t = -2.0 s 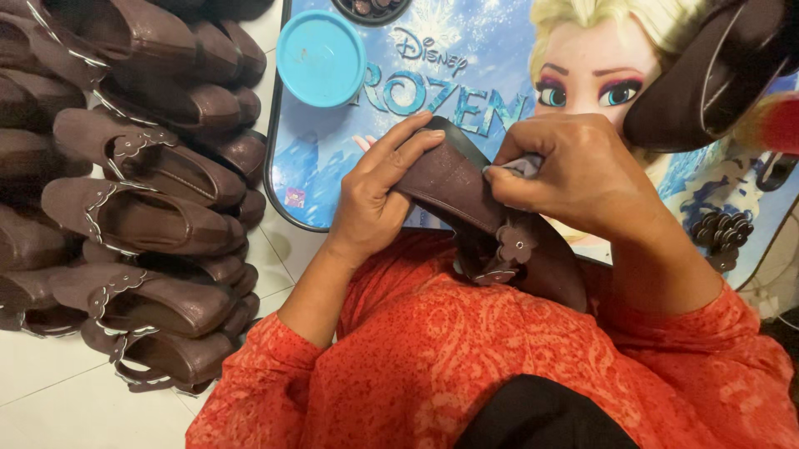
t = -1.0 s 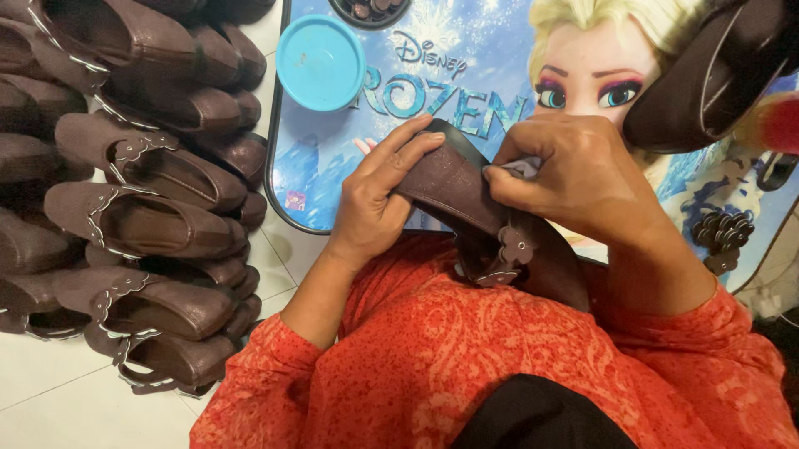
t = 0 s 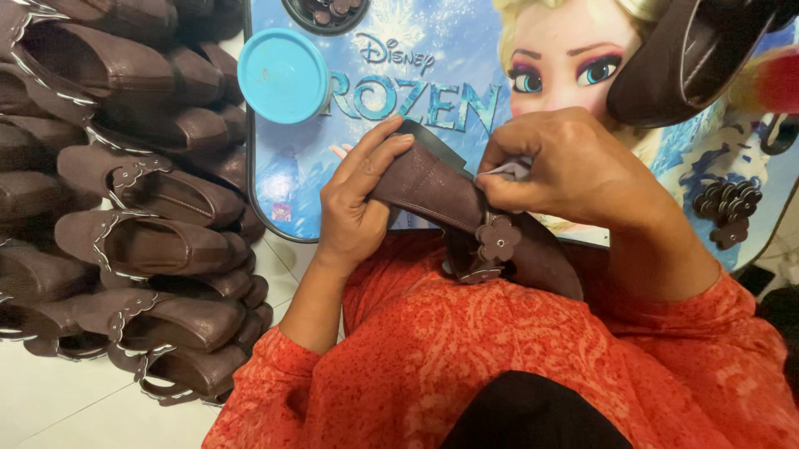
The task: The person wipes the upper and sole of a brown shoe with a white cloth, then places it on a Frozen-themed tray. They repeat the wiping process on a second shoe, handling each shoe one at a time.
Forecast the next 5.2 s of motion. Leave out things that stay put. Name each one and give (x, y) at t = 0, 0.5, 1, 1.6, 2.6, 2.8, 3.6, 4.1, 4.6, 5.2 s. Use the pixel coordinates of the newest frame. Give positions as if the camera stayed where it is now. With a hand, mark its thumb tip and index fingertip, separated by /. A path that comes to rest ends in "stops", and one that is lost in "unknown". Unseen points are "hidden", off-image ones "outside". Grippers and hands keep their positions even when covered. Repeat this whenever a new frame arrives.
brown shoe with flower strap: (474, 211) (476, 208) (474, 208) (485, 205) (496, 210) (496, 211) (493, 211) stops
white cloth: (509, 170) (509, 168) (506, 169) (506, 153) (519, 156) stops
left hand: (380, 185)/(407, 138) (381, 182)/(406, 135) (383, 179)/(405, 135) (385, 176)/(411, 131) (401, 171)/(421, 129) (399, 170)/(421, 129) (395, 175)/(419, 132) (396, 175)/(419, 132) (390, 175)/(418, 128) (387, 177)/(416, 129)
right hand: (487, 185)/(492, 170) (486, 181)/(496, 167) (484, 181)/(492, 167) (473, 169)/(472, 167) (496, 174)/(491, 165) (490, 171)/(485, 167) (483, 174)/(485, 165) (490, 178)/(485, 172) (508, 176)/(482, 165) (494, 177)/(483, 167)

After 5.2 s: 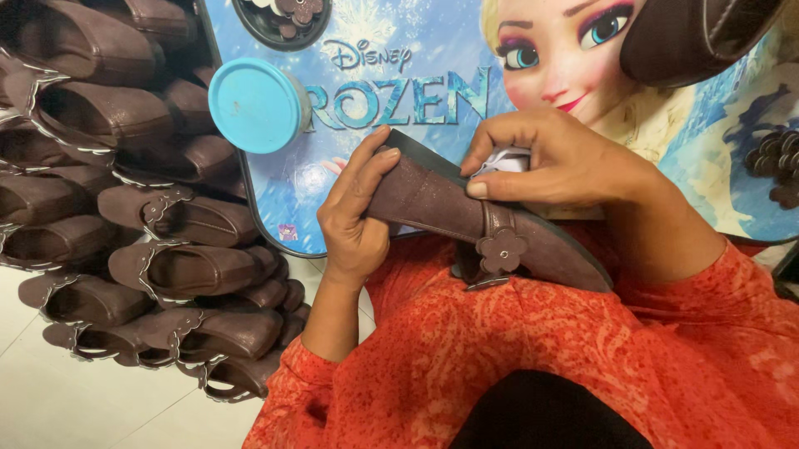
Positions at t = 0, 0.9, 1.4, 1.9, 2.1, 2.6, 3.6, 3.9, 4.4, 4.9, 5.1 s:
white cloth: (506, 162) (512, 164) (519, 165) (530, 167) (539, 174) (542, 179) (540, 175) (532, 171) (526, 169) (531, 170) (543, 173)
right hand: (484, 189)/(472, 179) (493, 189)/(473, 175) (493, 175)/(483, 172) (506, 190)/(497, 172) (511, 192)/(505, 179) (514, 197)/(512, 183) (516, 197)/(503, 183) (502, 191)/(498, 178) (497, 193)/(498, 187) (501, 197)/(498, 185) (513, 195)/(500, 179)

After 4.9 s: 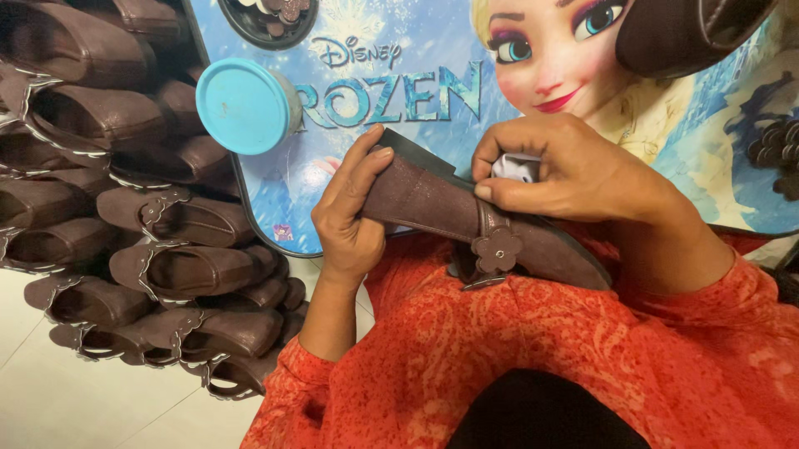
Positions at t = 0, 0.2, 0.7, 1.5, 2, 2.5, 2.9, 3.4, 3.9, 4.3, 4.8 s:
brown shoe with flower strap: (479, 218) (478, 218) (479, 217) (482, 219) (480, 220) (485, 219) (484, 219) (484, 219) (484, 219) (490, 221) (500, 223)
white cloth: (516, 168) (528, 171) (524, 166) (527, 172) (530, 174) (522, 154) (520, 154) (532, 165) (545, 172) (538, 172) (665, 255)
left hand: (373, 202)/(389, 152) (373, 201)/(388, 151) (372, 202)/(388, 151) (375, 202)/(391, 151) (372, 205)/(391, 153) (374, 205)/(392, 150) (374, 205)/(393, 149) (374, 205)/(393, 149) (372, 208)/(395, 148) (375, 207)/(398, 150) (389, 198)/(403, 153)
right hand: (486, 197)/(483, 184) (498, 194)/(485, 178) (494, 195)/(483, 178) (505, 197)/(486, 179) (508, 193)/(487, 179) (504, 174)/(488, 175) (491, 183)/(485, 182) (508, 193)/(485, 181) (528, 196)/(491, 176) (508, 195)/(492, 180) (636, 281)/(601, 224)

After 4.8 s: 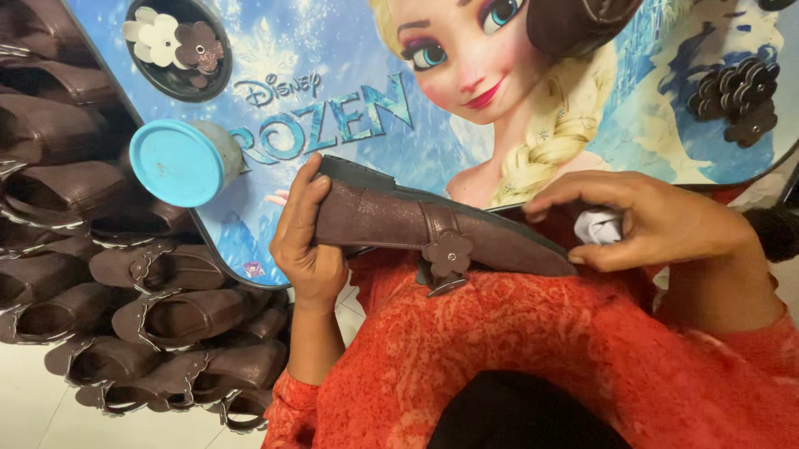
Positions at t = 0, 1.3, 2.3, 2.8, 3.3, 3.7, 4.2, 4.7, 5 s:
brown shoe with flower strap: (437, 224) (470, 244) (492, 241) (494, 238) (476, 234) (465, 229) stops
white cloth: (598, 227) (614, 305) (669, 265) (602, 216) (494, 179) (481, 181) (495, 172) (483, 176) (481, 177)
left hand: (328, 219)/(326, 178) (362, 236)/(363, 196) (384, 229)/(387, 197) (389, 226)/(385, 200) (374, 227)/(369, 197) (369, 222)/(361, 193) stops
right hand: (578, 257)/(535, 207) (621, 324)/(607, 298) (662, 279)/(639, 260) (600, 223)/(580, 210) (466, 197)/(456, 193) (463, 209)/(451, 194) (458, 189)/(448, 190) (453, 200)/(449, 192) (459, 204)/(450, 191)

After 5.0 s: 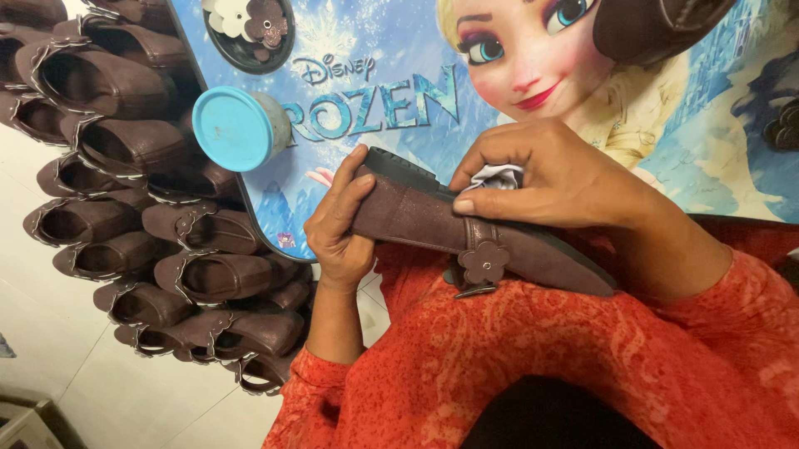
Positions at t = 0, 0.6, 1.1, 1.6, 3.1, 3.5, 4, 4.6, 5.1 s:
brown shoe with flower strap: (477, 232) (475, 230) (473, 227) (473, 225) (499, 225) (538, 250) (748, 385) (526, 314) outside
white cloth: (496, 178) (499, 174) (518, 181) (499, 176) (704, 240) (729, 254) outside (557, 341) outside
left hand: (377, 209)/(372, 177) (380, 207)/(372, 176) (380, 203)/(369, 171) (379, 203)/(368, 168) (595, 296)/(648, 229) (605, 308)/(714, 232) unknown
right hand: (467, 203)/(461, 189) (484, 195)/(457, 184) (512, 189)/(480, 175) (475, 201)/(474, 186) (693, 237)/(686, 206) (717, 267)/(733, 222) outside (568, 299)/(595, 337) outside

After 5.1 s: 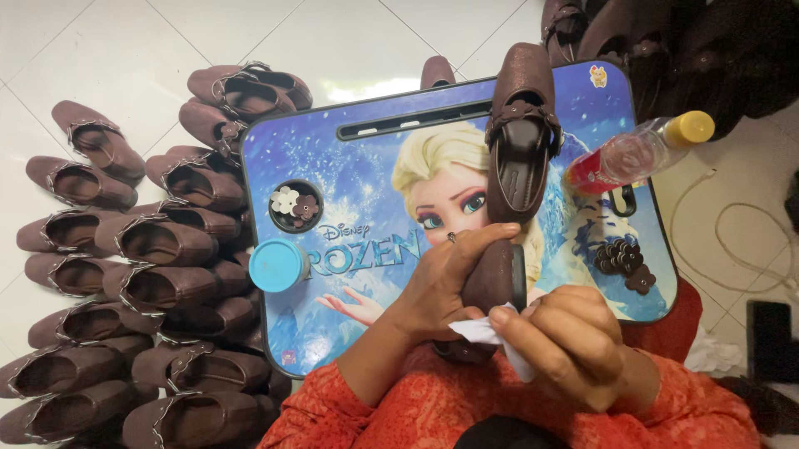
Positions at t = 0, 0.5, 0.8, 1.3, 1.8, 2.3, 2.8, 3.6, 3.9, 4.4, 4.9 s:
brown shoe with flower strap: (487, 293) (502, 324) (428, 248) (435, 230) (421, 223) (418, 220) (407, 209) (382, 192) (380, 186) (386, 189) (394, 201)
white cloth: (497, 335) (579, 265) (563, 264) (508, 294) (491, 271) (481, 276) (438, 253) (399, 239) (383, 233) (389, 246) (405, 284)
left hand: (498, 326)/(506, 227) (513, 337)/(502, 241) (420, 183)/(379, 166) (387, 165)/(377, 155) (377, 167)/(371, 169) (375, 166)/(365, 182) (373, 157)/(360, 170) (353, 136)/(346, 127) (339, 126)/(342, 119) (336, 126)/(344, 117) (350, 138)/(355, 132)
right hand: (499, 325)/(505, 312) (558, 252)/(567, 248) (551, 257)/(547, 242) (510, 296)/(506, 275) (506, 272)/(507, 256) (493, 267)/(496, 264) (444, 256)/(440, 245) (364, 188)/(352, 179) (396, 229)/(385, 216) (403, 259)/(392, 244) (405, 297)/(399, 279)

